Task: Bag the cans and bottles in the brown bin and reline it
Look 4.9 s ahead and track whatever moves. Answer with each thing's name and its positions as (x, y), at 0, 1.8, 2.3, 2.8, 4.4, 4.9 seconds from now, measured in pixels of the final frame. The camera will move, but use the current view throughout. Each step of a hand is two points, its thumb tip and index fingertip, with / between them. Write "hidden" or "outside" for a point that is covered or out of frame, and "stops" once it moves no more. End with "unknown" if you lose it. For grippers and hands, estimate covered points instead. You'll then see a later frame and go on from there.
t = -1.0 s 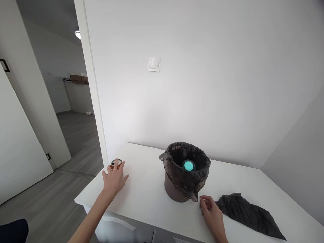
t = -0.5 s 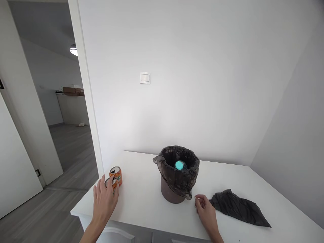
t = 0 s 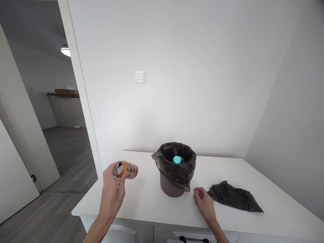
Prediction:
orange drink can: (126, 170) (168, 156) (168, 156) (168, 156) (168, 156) hidden
orange drink can: hidden (112, 180) (162, 140) (179, 149) stops
translucent black bin liner: (175, 167) (175, 167) (175, 167) (175, 167) (181, 155) (184, 157)
left hand: (125, 173)/(119, 162) (120, 179)/(100, 171) (172, 138)/(160, 126) (166, 144)/(160, 140) (154, 146)/(151, 144) (158, 142)/(153, 137)
right hand: (195, 191)/(194, 192) (196, 188)/(195, 190) (194, 182)/(193, 187) (195, 184)/(194, 187) (207, 150)/(214, 145) (203, 153)/(203, 151)

